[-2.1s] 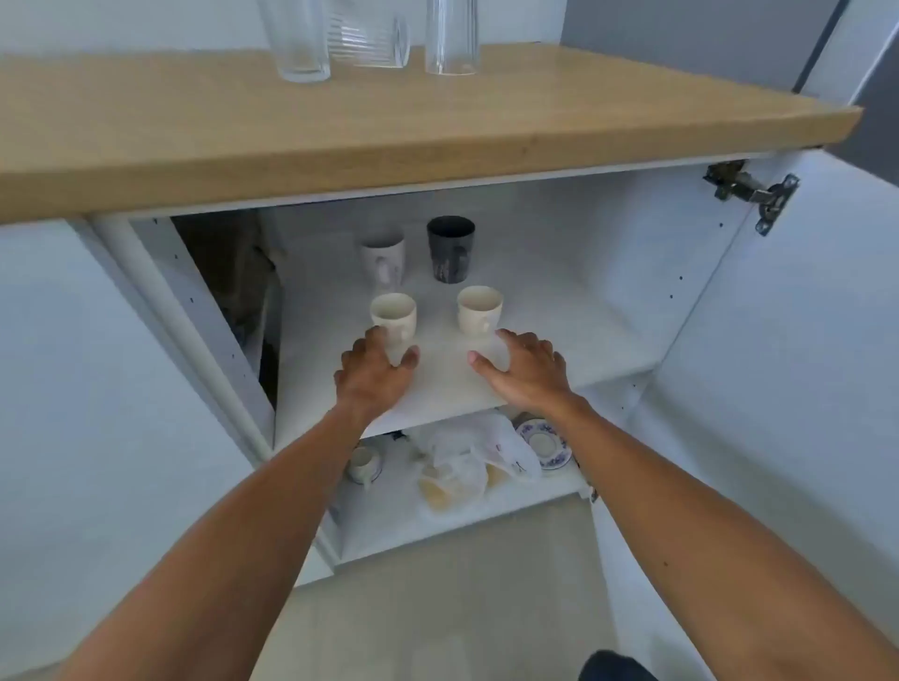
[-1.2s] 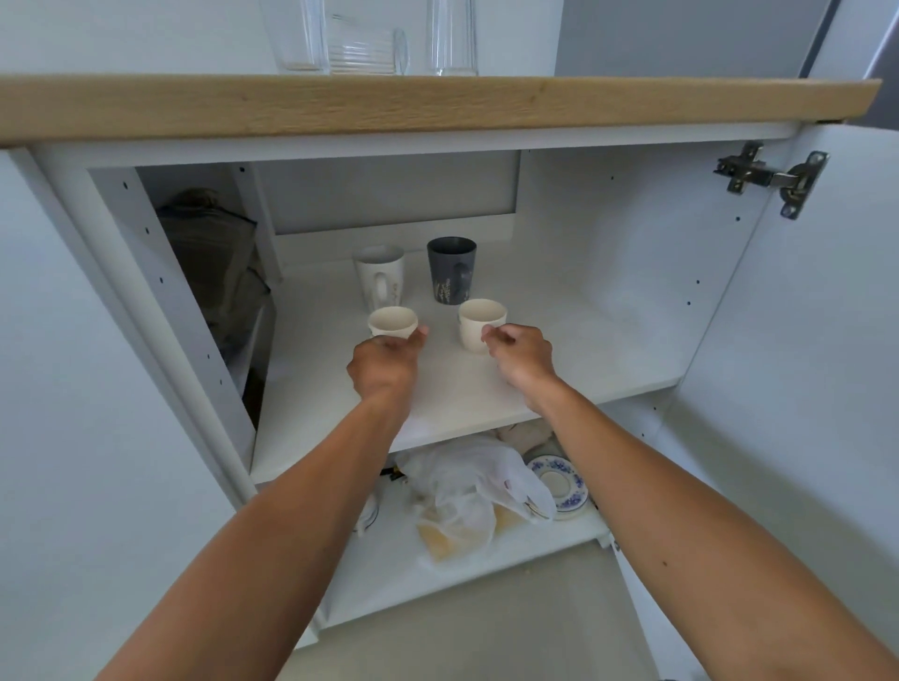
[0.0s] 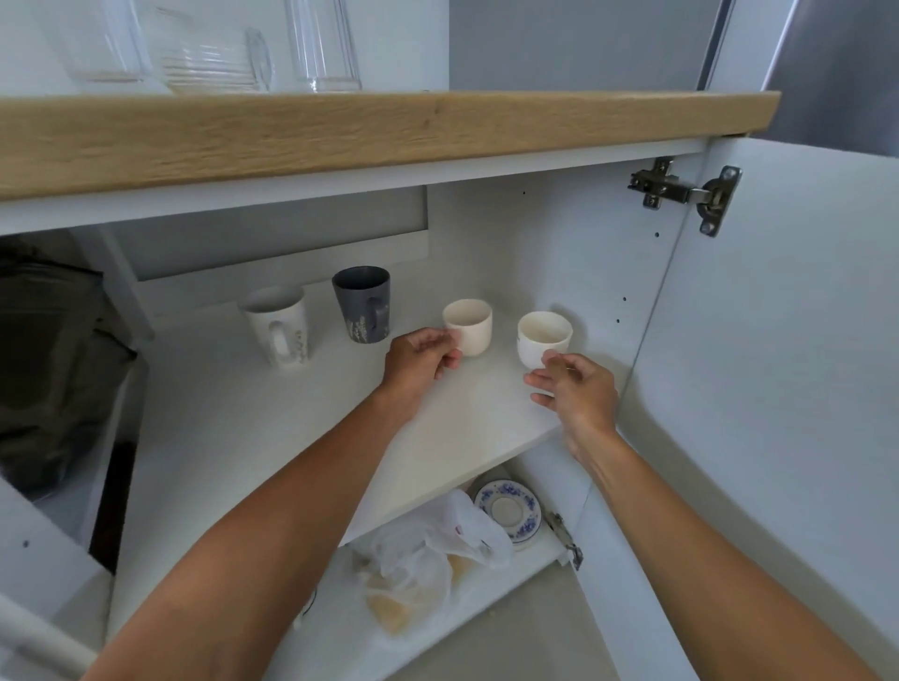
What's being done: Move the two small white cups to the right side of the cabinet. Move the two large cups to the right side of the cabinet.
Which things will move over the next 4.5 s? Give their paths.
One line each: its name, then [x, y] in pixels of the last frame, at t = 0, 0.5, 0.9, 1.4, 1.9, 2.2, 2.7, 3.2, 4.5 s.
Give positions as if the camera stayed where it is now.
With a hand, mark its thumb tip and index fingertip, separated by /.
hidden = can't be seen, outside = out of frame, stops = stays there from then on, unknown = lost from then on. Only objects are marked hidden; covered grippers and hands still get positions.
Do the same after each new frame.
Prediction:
small white cup: [468, 326] [502, 326] [511, 322] [514, 321] stops
large white mug: [278, 326] [278, 326] [278, 326] [278, 326] [278, 326] [278, 326] [278, 326] [275, 320] [421, 285]
large dark grey mug: [362, 303] [362, 303] [362, 303] [362, 303] [362, 303] [362, 303] [362, 303] [364, 305] [491, 282]
left hand: [457, 340]/[457, 344] [489, 331]/[488, 338] [499, 326]/[495, 336] [498, 324]/[494, 337] [416, 340]/[411, 342] [356, 362]/[345, 355] [294, 355]/[271, 350] [278, 341]/[288, 347] [403, 302]/[409, 304]
right hand: [552, 354]/[544, 362] [552, 350]/[545, 358] [553, 347]/[546, 358] [531, 344]/[532, 361] [494, 369]/[512, 367] [427, 359]/[451, 352] [374, 336]/[392, 327] [376, 307]/[371, 330] [474, 299]/[458, 306]

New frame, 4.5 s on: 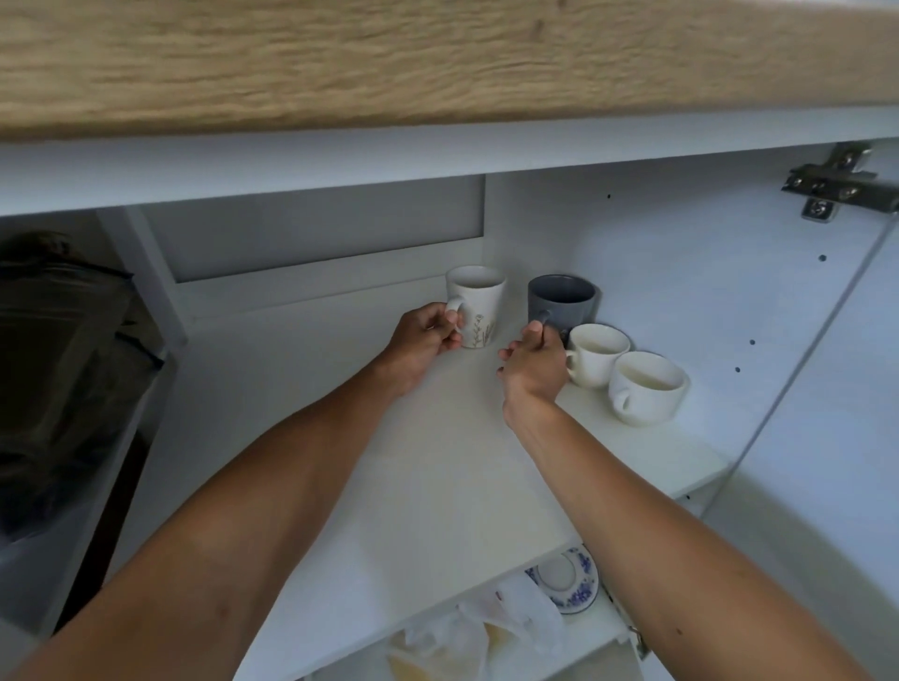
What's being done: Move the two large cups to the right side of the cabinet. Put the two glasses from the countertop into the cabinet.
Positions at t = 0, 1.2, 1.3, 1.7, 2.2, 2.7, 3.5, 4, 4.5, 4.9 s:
large white mug: [475, 305] [517, 294] stops
clear ribbed glass: hidden hidden hidden outside outside outside outside outside [82, 1] outside
clear ribbed glass: [367, 6] [367, 6] [367, 6] [367, 6] [367, 6] [367, 6] [367, 6] [364, 18] [372, 54] outside
left hand: [452, 323]/[460, 326] [467, 331]/[454, 305] [456, 345]/[437, 313] [443, 439]/[414, 374] outside/[386, 481] unknown
right hand: [538, 325]/[518, 333] [494, 373]/[526, 346] [488, 390]/[526, 346] [513, 494]/[551, 397] outside/[773, 452] unknown

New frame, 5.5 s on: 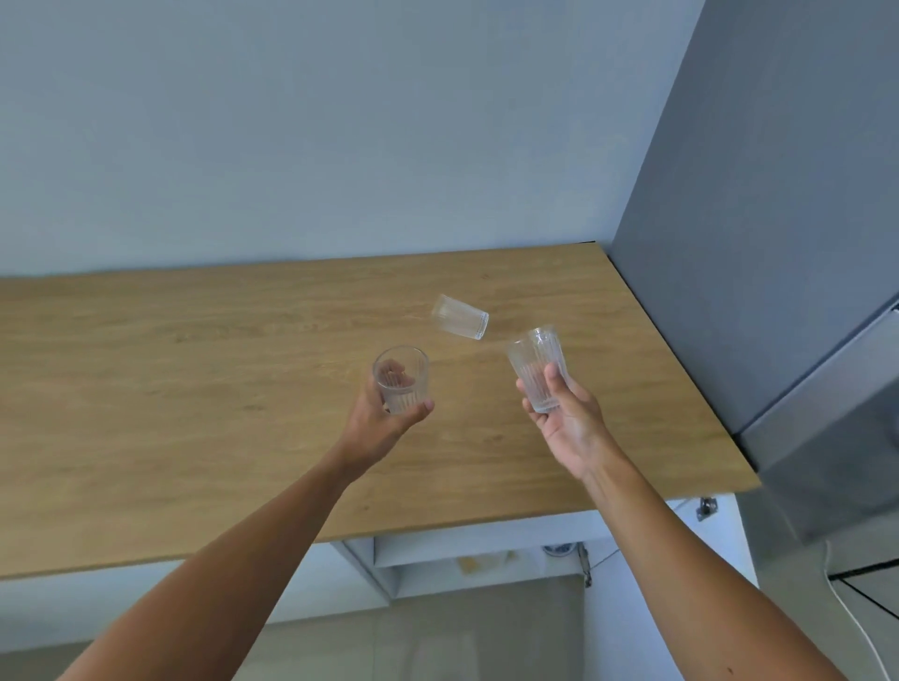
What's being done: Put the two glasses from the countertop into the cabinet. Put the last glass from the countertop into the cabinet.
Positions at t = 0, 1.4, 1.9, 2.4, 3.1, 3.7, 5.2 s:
clear ribbed glass: [402, 379] [457, 556] [472, 499] [486, 465] [506, 447] [501, 466] [501, 466]
clear ribbed glass: [539, 369] [539, 579] [542, 517] [537, 461] [544, 448] [539, 467] [539, 467]
left hand: [434, 403]/[408, 374] [477, 579]/[461, 542] [489, 512]/[475, 485] [502, 479]/[486, 453] [519, 460]/[503, 435] [505, 487]/[476, 440] [551, 660]/[501, 534]
right hand: [547, 367]/[528, 366] [521, 599]/[537, 560] [527, 521]/[543, 505] [521, 463]/[542, 445] [527, 452]/[547, 435] [527, 483]/[558, 456] [607, 656]/[657, 559]

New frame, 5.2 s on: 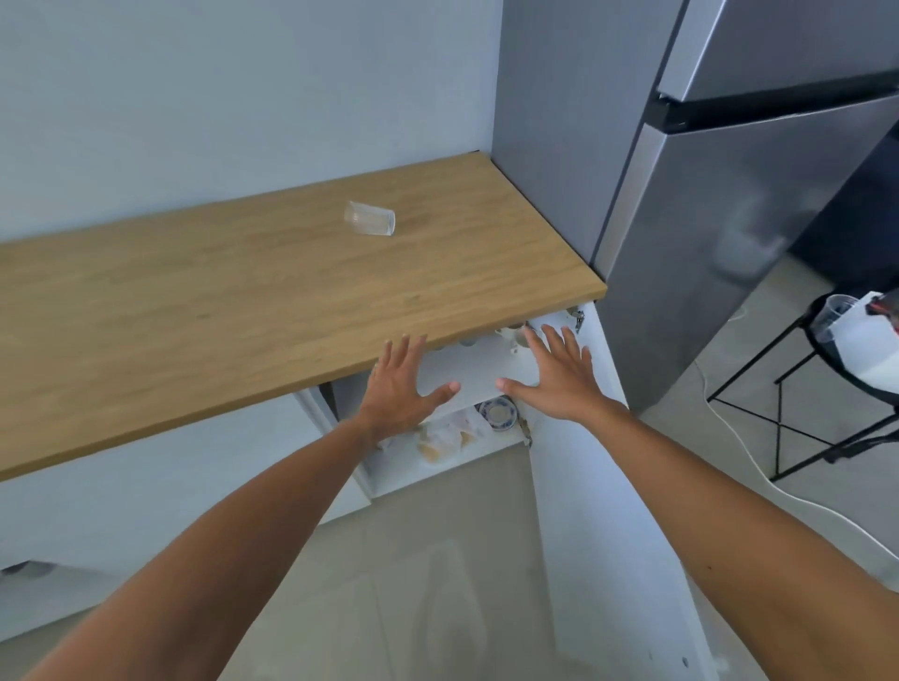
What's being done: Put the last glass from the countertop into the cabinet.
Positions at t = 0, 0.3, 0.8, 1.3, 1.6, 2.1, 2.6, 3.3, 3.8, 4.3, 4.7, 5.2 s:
clear ribbed glass: [371, 219] [371, 219] [371, 219] [365, 220] [366, 223] [391, 226] [430, 252] [459, 354] [446, 400] [436, 373] [419, 361] [411, 347]
left hand: [459, 383]/[419, 334] [428, 322]/[384, 284] [363, 281]/[334, 259] [338, 269]/[323, 250] [339, 269]/[323, 248] [342, 282]/[328, 262] [369, 325]/[353, 302] [400, 412]/[385, 380] [400, 433]/[389, 405] [400, 408]/[387, 384] [400, 409]/[387, 383] [400, 401]/[386, 378]
right hand: [498, 381]/[526, 325] [474, 324]/[498, 271] [392, 252]/[411, 213] [356, 239]/[368, 200] [364, 237]/[368, 205] [380, 239]/[396, 214] [412, 268]/[437, 247] [440, 375]/[463, 345] [432, 419]/[451, 393] [425, 386]/[440, 365] [409, 375]/[421, 357] [402, 360]/[414, 341]

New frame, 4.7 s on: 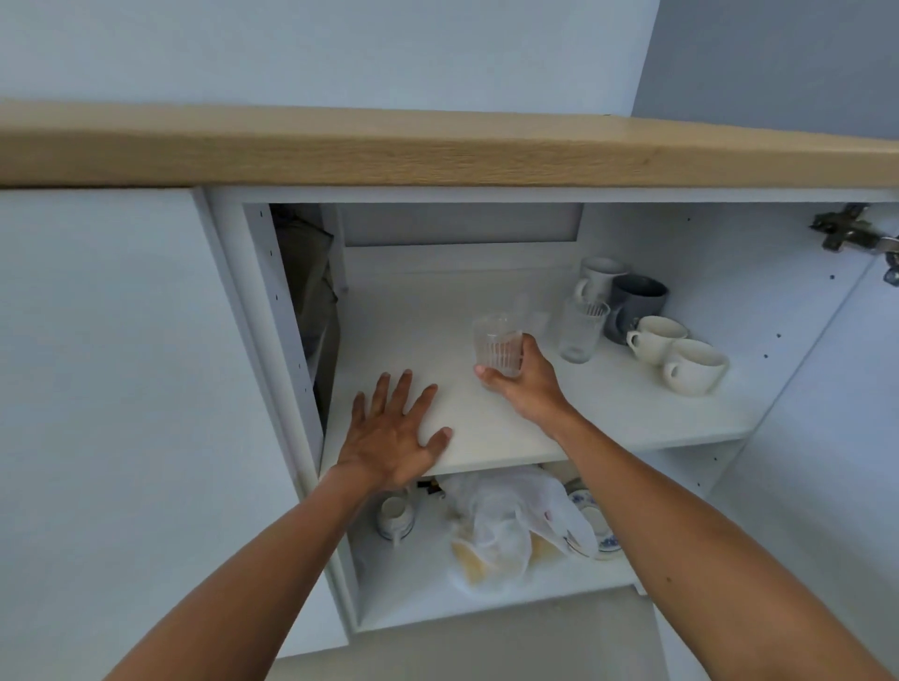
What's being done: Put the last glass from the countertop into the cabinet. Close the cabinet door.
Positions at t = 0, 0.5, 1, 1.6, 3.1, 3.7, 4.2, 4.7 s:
clear ribbed glass: [499, 345] [485, 330] stops
white cabinet door: [822, 470] [822, 470] [822, 470] [822, 470] [822, 470] [822, 470] [822, 470] [889, 629]
right hand: [476, 367]/[501, 346] [464, 350]/[489, 328] [450, 347]/[478, 326] [482, 376]/[510, 344] unknown

